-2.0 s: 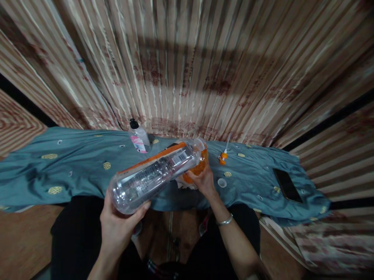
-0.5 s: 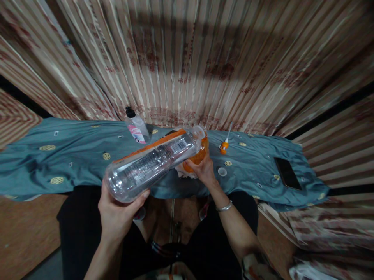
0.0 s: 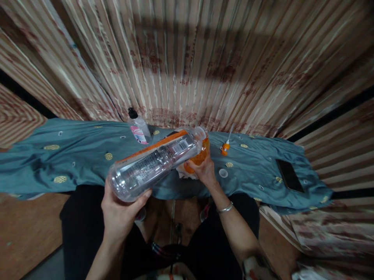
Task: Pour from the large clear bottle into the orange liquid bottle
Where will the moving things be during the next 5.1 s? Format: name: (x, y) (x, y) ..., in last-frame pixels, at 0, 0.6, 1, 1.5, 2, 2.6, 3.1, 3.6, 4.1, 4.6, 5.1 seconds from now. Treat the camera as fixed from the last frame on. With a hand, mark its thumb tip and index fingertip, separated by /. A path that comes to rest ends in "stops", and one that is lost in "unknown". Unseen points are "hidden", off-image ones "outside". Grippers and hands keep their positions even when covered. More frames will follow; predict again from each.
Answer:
left hand: (150, 185)/(124, 165) (150, 184)/(123, 163) (150, 184)/(121, 163) (148, 183)/(122, 164) (146, 187)/(118, 163) (149, 185)/(119, 162) (148, 185)/(119, 161) (148, 184)/(118, 161) (150, 185)/(122, 161) (150, 186)/(117, 160) (150, 186)/(114, 160)

